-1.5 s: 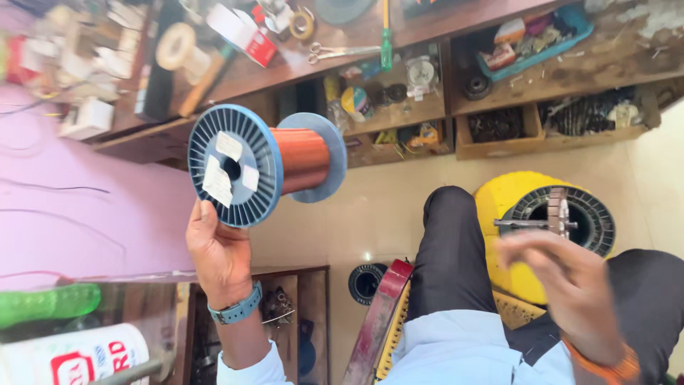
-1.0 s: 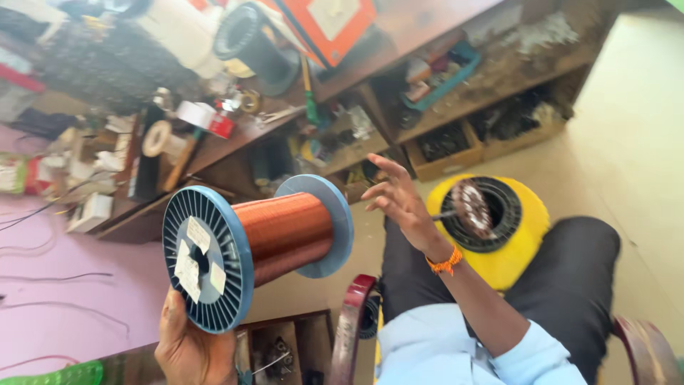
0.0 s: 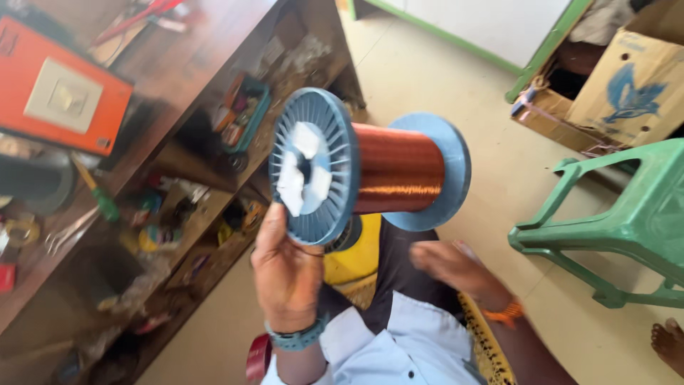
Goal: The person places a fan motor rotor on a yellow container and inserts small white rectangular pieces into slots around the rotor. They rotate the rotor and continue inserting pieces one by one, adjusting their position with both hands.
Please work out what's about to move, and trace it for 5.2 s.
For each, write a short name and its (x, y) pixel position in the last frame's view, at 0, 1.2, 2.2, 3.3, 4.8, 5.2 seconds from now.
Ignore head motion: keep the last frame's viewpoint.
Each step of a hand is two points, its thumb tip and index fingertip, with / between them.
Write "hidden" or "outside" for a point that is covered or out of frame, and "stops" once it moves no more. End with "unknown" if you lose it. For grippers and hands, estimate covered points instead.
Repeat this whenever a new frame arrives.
blue spool of copper wire: (366, 169) (370, 145) (410, 168) stops
slotted metal fan rotor with shaft: (309, 227) (309, 227) (309, 227) (309, 227) (322, 218) (314, 220)
left hand: (271, 212)/(285, 187) (355, 137)/(356, 138) (389, 124)/(396, 125) (316, 277)/(309, 253) (311, 231)/(323, 215) (312, 252)/(323, 228)
right hand: (419, 249)/(427, 268) (421, 177)/(422, 195) (443, 207)/(443, 213) (351, 213)/(355, 211) (359, 313)/(361, 318) (356, 310)/(360, 313)

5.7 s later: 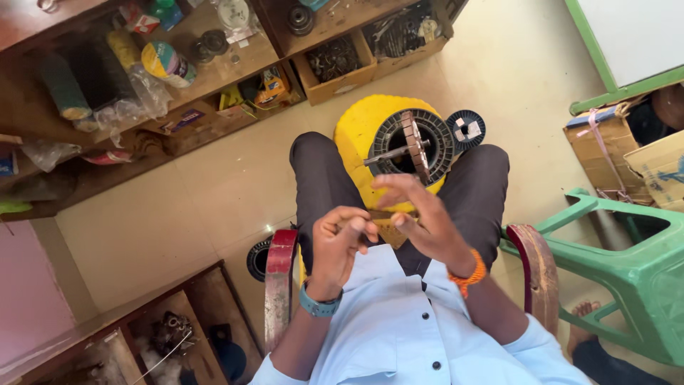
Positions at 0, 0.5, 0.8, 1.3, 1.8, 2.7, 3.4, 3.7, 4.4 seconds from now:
slotted metal fan rotor with shaft: (414, 148) (414, 148) (416, 145) (443, 141) (440, 143) (433, 139) (424, 135) (411, 133) (411, 133)
left hand: (362, 219)/(369, 214) (349, 168)/(351, 167) (362, 158)/(365, 160) (382, 155)/(384, 157) (360, 109)/(361, 112) (405, 163)/(412, 158) (371, 201)/(372, 192) (373, 139)/(375, 139) (362, 144)/(366, 143)
right hand: (393, 219)/(382, 193) (401, 193)/(401, 190) (420, 173)/(424, 171) (466, 148)/(461, 154) (449, 156)/(452, 154) (429, 151)/(432, 146) (427, 139)/(430, 132) (412, 140)/(412, 133) (410, 145)/(411, 138)

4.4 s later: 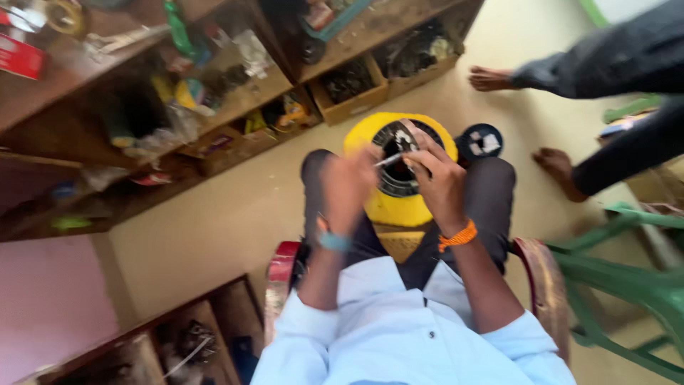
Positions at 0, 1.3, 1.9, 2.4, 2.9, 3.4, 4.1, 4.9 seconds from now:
left hand: (368, 161)/(372, 159) (371, 170)/(368, 157) (376, 187)/(376, 184) (365, 163)/(367, 156) (380, 184)/(386, 187) (381, 178)/(379, 167) (384, 176)/(385, 155) (392, 144)/(410, 134)
right hand: (412, 160)/(412, 153) (397, 164)/(399, 158) (397, 165)/(400, 159) (389, 175)/(391, 169) (407, 177)/(406, 162) (434, 189)/(433, 179) (414, 201)/(410, 195) (412, 180)/(410, 176)

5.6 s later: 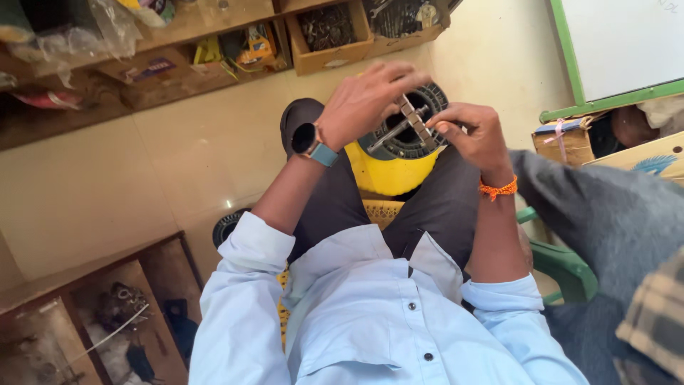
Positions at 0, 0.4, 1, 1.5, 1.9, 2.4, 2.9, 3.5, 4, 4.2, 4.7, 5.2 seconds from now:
slotted metal fan rotor with shaft: (415, 119) (413, 118) (413, 118) (413, 118) (413, 118) (416, 124) (400, 109) (395, 101) (396, 107) (394, 106) (394, 108) (385, 108)
empty black ribbed spool: (406, 122) (406, 122) (406, 122) (406, 122) (406, 122) (406, 122) (395, 106) (376, 110) (362, 102) stops
left hand: (397, 111)/(421, 81) (389, 112)/(393, 104) (383, 120)/(384, 114) (367, 129)/(373, 119) (342, 112)/(346, 107) (378, 123)/(412, 108) (387, 118)/(394, 97) (389, 111)/(376, 107) (389, 118)/(379, 109) (392, 124)/(378, 108) (376, 100)/(373, 97) (366, 98)/(363, 101)
right hand: (436, 126)/(434, 123) (450, 115)/(447, 113) (450, 106)/(444, 108) (428, 105)/(422, 106) (417, 101)/(412, 102) (419, 102)/(413, 101) (421, 97)/(415, 98) (402, 93)/(399, 95) (406, 102)/(405, 102) stops

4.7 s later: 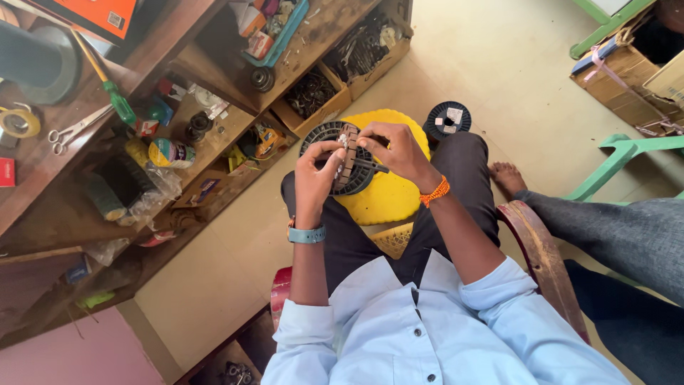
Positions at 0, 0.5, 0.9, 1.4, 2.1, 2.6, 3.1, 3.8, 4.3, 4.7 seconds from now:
slotted metal fan rotor with shaft: (346, 156) (343, 157) (340, 154) (339, 151) (339, 151) (343, 150) (342, 146) stops
left hand: (340, 151)/(339, 148) (332, 153)/(333, 155) (330, 152)/(333, 154) (326, 148)/(331, 151) (330, 143)/(333, 147) (331, 143)/(333, 145) (330, 142)/(331, 143) (333, 138)/(332, 139) stops
right hand: (360, 142)/(362, 139) (360, 145)/(360, 143) (359, 144)/(358, 142) (358, 138)/(357, 136) (359, 134)/(357, 131) (359, 130)/(360, 128) (362, 132)/(360, 129) (363, 125)/(361, 122) stops

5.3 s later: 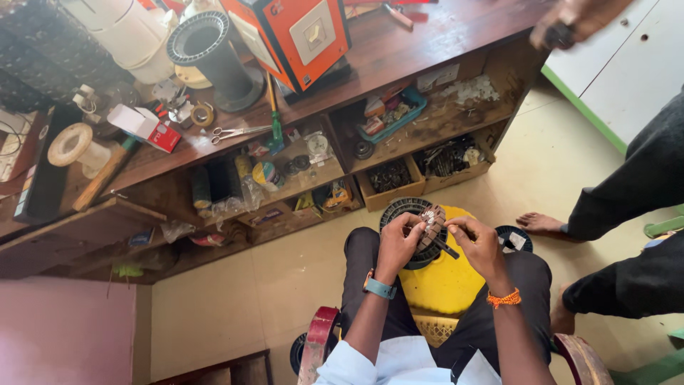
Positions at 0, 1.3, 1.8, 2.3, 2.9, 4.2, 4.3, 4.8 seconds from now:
right hand: (452, 228)/(449, 225) (450, 247)/(447, 244) (453, 247)/(450, 245) (455, 248)/(453, 247) (454, 249)/(451, 247) (462, 242)/(458, 242) (460, 244)/(457, 243) (453, 250)/(451, 247)

